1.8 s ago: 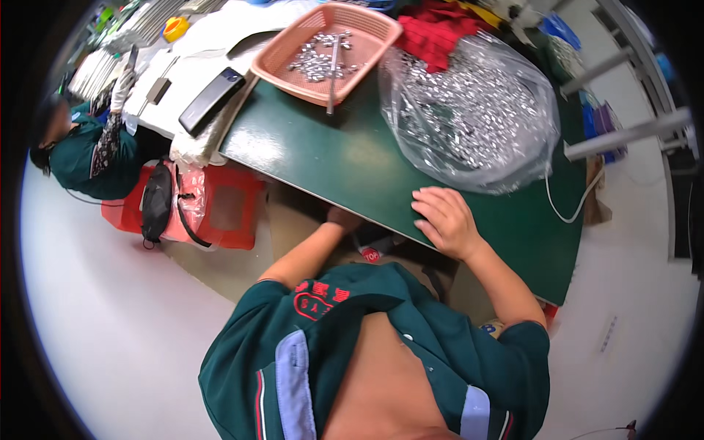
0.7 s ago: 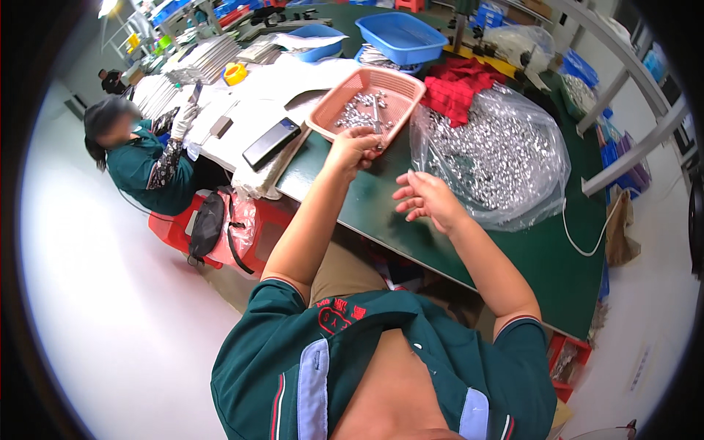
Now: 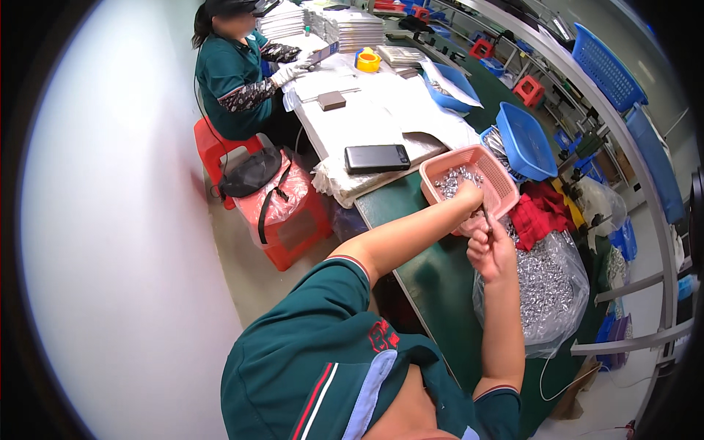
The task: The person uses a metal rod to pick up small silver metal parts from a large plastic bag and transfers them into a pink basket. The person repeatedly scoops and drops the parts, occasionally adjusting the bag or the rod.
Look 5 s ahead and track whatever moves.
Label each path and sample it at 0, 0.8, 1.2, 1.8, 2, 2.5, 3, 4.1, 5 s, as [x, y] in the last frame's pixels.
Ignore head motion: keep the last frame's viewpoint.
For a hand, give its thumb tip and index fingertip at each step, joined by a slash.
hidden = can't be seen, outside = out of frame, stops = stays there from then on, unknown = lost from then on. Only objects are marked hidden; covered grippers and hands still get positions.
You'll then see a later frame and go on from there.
thin metal rod: [486, 218] [535, 286] [585, 311] [517, 278] [515, 283] [509, 283] [513, 284] [524, 282] [519, 281]
left hand: [479, 194]/[482, 200] [522, 227]/[522, 219] [509, 239]/[511, 235] [509, 237]/[512, 235] [506, 227]/[509, 227] [505, 232]/[508, 230] [508, 234]/[509, 232] [510, 251]/[513, 247] [503, 256]/[506, 249]
right hand: [493, 217]/[487, 230] [503, 328]/[494, 337] [540, 331]/[526, 334] [509, 328]/[501, 332] [513, 332]/[506, 336] [510, 331]/[507, 336] [512, 330]/[510, 336] [511, 330]/[505, 332] [510, 328]/[505, 330]

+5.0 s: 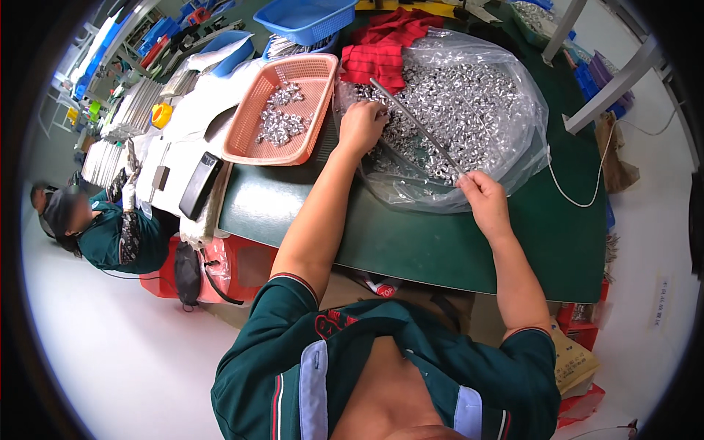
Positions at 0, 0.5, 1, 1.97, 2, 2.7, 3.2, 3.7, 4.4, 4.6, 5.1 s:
thin metal rod: [418, 125] [418, 128] [418, 127] [420, 128] [420, 127] [428, 118] [424, 121] [424, 122] [453, 142] [447, 150] [457, 154]
left hand: [386, 118]/[383, 109] [379, 124]/[374, 117] [381, 117]/[379, 111] [391, 107]/[388, 95] [398, 112]/[395, 98] [372, 121]/[369, 114] [376, 119]/[370, 117] [374, 117]/[369, 115] [380, 103]/[372, 99] [374, 120]/[368, 114] [367, 139]/[361, 134]
right hand: [462, 179]/[461, 184] [461, 179]/[462, 185] [462, 178]/[464, 185] [463, 179]/[466, 183] [463, 178]/[466, 182] [466, 174]/[468, 182] [465, 175]/[467, 182] [464, 175]/[466, 182] [470, 170]/[466, 175] [460, 170]/[458, 174] [461, 161]/[457, 169]

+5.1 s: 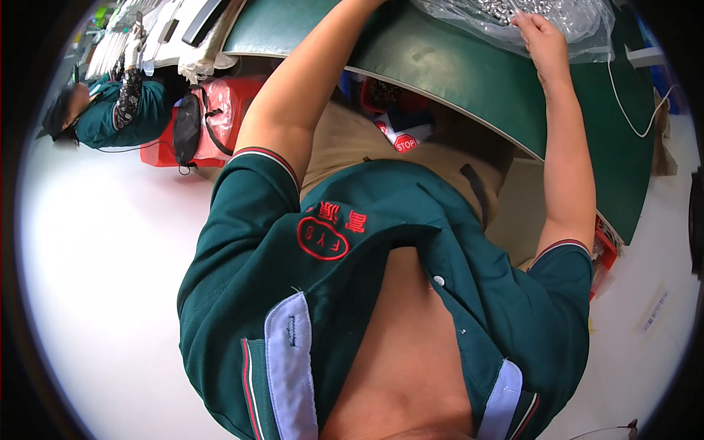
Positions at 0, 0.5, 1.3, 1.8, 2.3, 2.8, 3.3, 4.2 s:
thin metal rod: [514, 7] [510, 9] [504, 14] [500, 12] outside outside outside outside
right hand: [518, 14]/[512, 23] [515, 17]/[516, 27] [509, 21]/[511, 33] [509, 22]/[508, 33] [510, 26]/[513, 35] [514, 33]/[517, 39] [512, 30]/[514, 36] [516, 24]/[516, 31]

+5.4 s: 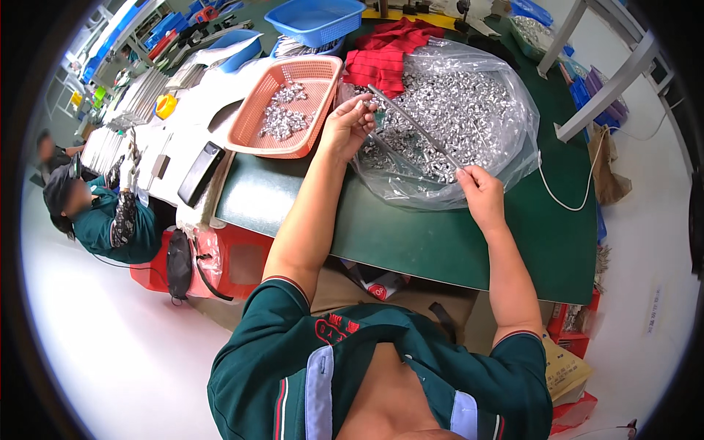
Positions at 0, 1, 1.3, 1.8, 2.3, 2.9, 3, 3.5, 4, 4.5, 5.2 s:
thin metal rod: [416, 125] [418, 140] [426, 120] [419, 125] [430, 117] [441, 108] [438, 100] [436, 100] [437, 108] [437, 113] [432, 114]
left hand: [361, 105]/[369, 96] [374, 107]/[375, 112] [398, 121]/[398, 117] [368, 125]/[365, 118] [379, 110]/[376, 103] [371, 122]/[372, 122] [373, 122]/[375, 123] [372, 124]/[371, 126] stops
right hand: [459, 172]/[462, 175] [456, 175]/[460, 177] [464, 169]/[466, 174] [460, 171]/[464, 174] [464, 160]/[463, 158] [474, 150]/[470, 155] [475, 149]/[472, 154] [474, 149]/[471, 155] [472, 155]/[469, 159] [471, 156]/[469, 160] [469, 160]/[468, 162]

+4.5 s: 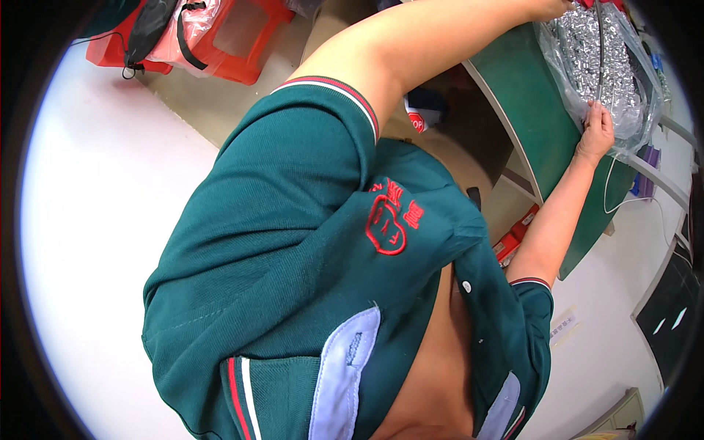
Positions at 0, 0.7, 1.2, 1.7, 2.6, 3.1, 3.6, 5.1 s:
thin metal rod: [602, 51] [593, 44] [578, 32] [571, 34] [589, 36] [594, 41] [604, 48] [591, 56]
left hand: [571, 1]/outside [568, 1]/outside outside outside [591, 57]/[586, 48] outside outside outside
right hand: [596, 101]/[589, 100] [589, 99]/[584, 98] [581, 92]/[577, 95] [580, 92]/[577, 95] [591, 101]/[589, 105] [587, 101]/[581, 102] [589, 101]/[578, 102] [584, 118]/[575, 116]

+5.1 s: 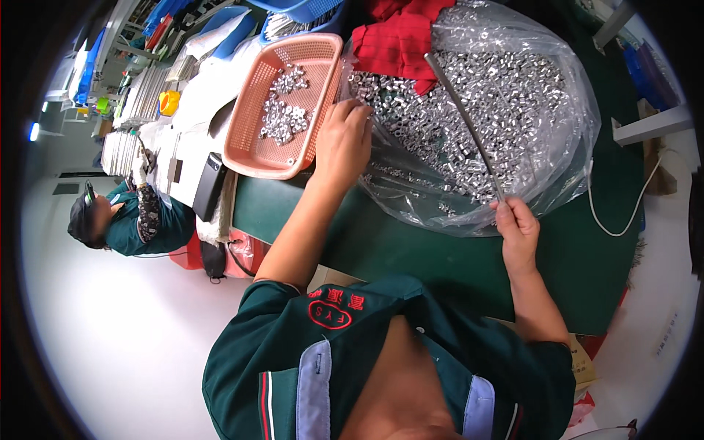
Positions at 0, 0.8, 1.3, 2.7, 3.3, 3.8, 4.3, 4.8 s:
thin metal rod: [469, 124] [466, 124] [464, 123] [482, 110] [465, 118] [448, 135] [451, 129] [456, 142]
red plaid cloth: [397, 40] [411, 16] [413, 10] outside stops
left hand: [366, 122]/[369, 108] [395, 42]/[390, 44] [411, 51]/[397, 46] [419, 80]/[413, 70] [388, 67]/[390, 66] [372, 83]/[380, 82] [369, 89]/[373, 84] [380, 103]/[381, 96]
right hand: [499, 205]/[493, 208] [496, 198]/[489, 202] [496, 201]/[491, 204] [505, 191]/[495, 195] [499, 191]/[491, 198] [493, 200]/[492, 201] [500, 194]/[500, 195] [509, 198]/[515, 193]

